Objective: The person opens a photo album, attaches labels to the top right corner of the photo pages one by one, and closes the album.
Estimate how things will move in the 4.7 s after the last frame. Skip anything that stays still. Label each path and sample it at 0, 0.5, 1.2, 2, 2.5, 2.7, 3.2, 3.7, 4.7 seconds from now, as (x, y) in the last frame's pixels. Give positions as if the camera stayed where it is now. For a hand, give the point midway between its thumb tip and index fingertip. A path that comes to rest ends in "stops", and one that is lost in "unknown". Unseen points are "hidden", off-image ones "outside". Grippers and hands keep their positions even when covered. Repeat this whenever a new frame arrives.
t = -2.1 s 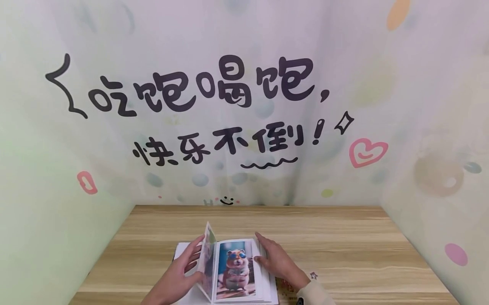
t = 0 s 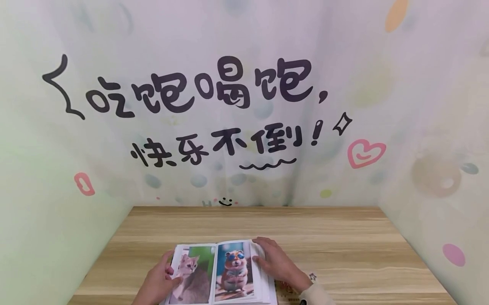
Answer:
transparent sticker sheet: (289, 291) (289, 291) (289, 291) (289, 291) (289, 291) (289, 291) (295, 278) stops
left hand: (178, 265) (179, 266) (178, 266) (179, 263) (180, 262) (180, 262) (180, 256) (195, 251) (220, 250)
right hand: (252, 248) (268, 253) (292, 261) (298, 263) (299, 262) (299, 262) (299, 262) (298, 261) (300, 254)

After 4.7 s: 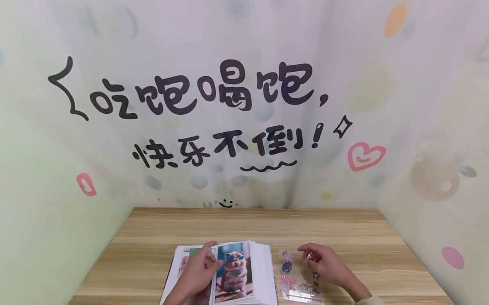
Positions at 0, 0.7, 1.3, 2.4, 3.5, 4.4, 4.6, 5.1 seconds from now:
transparent sticker sheet: (299, 274) (296, 264) (284, 263) (267, 268) (267, 281) stops
small pale pink sticker: (287, 256) (281, 244) (269, 244) (258, 249) (263, 260) (268, 258) stops
left hand: (221, 251) (237, 252) (255, 252) (257, 255) (263, 262) (264, 265) stops
right hand: (300, 256) (296, 246) (284, 246) (271, 247) (261, 257) (265, 255) stops

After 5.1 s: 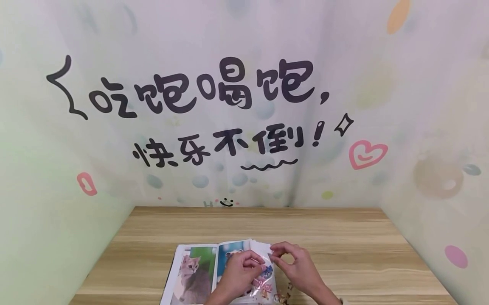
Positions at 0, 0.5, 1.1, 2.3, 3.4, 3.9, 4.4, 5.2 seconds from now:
transparent sticker sheet: (270, 283) (272, 283) (273, 286) (295, 288) (291, 289) stops
small pale pink sticker: (270, 256) (273, 256) (277, 255) (285, 248) (286, 248) (279, 246) (269, 246) (263, 245)
left hand: (265, 265) (265, 266) (264, 268) (279, 269) (282, 261) (257, 257) (236, 256) (224, 259)
right hand: (269, 254) (271, 253) (278, 251) (286, 245) (286, 244) (278, 243) (271, 244) (266, 246)

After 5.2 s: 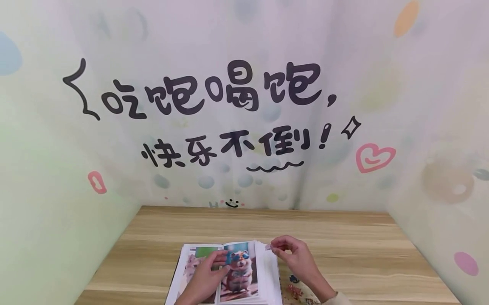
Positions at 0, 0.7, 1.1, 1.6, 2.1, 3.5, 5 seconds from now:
small pale pink sticker: (268, 247) (261, 246) (257, 247) (246, 244) (226, 242) (216, 249) (216, 249)
left hand: (229, 259) (214, 258) (208, 258) (211, 267) (214, 272) stops
right hand: (271, 247) (262, 246) (258, 246) (243, 242) (224, 240) (217, 246) (217, 244)

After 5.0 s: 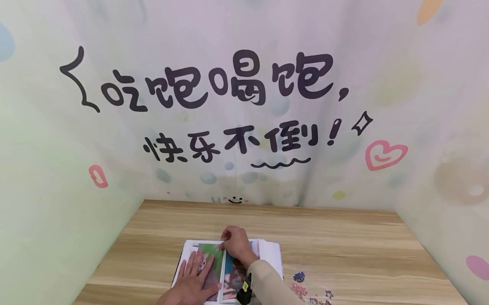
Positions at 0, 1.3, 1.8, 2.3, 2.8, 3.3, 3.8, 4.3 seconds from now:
right hand: (220, 242) (230, 232) (248, 232) (269, 242) (295, 250) (307, 263) (306, 273) (307, 272)

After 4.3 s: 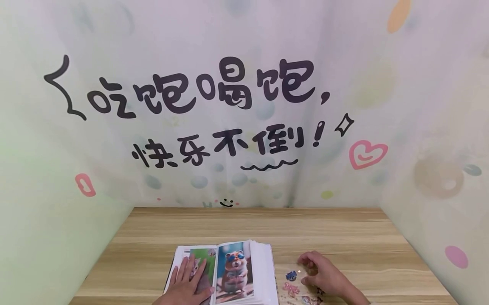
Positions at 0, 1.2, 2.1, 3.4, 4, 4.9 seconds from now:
transparent sticker sheet: (301, 285) (304, 283) (309, 273) (294, 279) (290, 280) (285, 278)
left hand: (208, 275) (209, 272) (222, 256) (264, 254) (266, 257) (267, 252)
right hand: (298, 271) (303, 262) (307, 246) (289, 248) (286, 250) (273, 259)

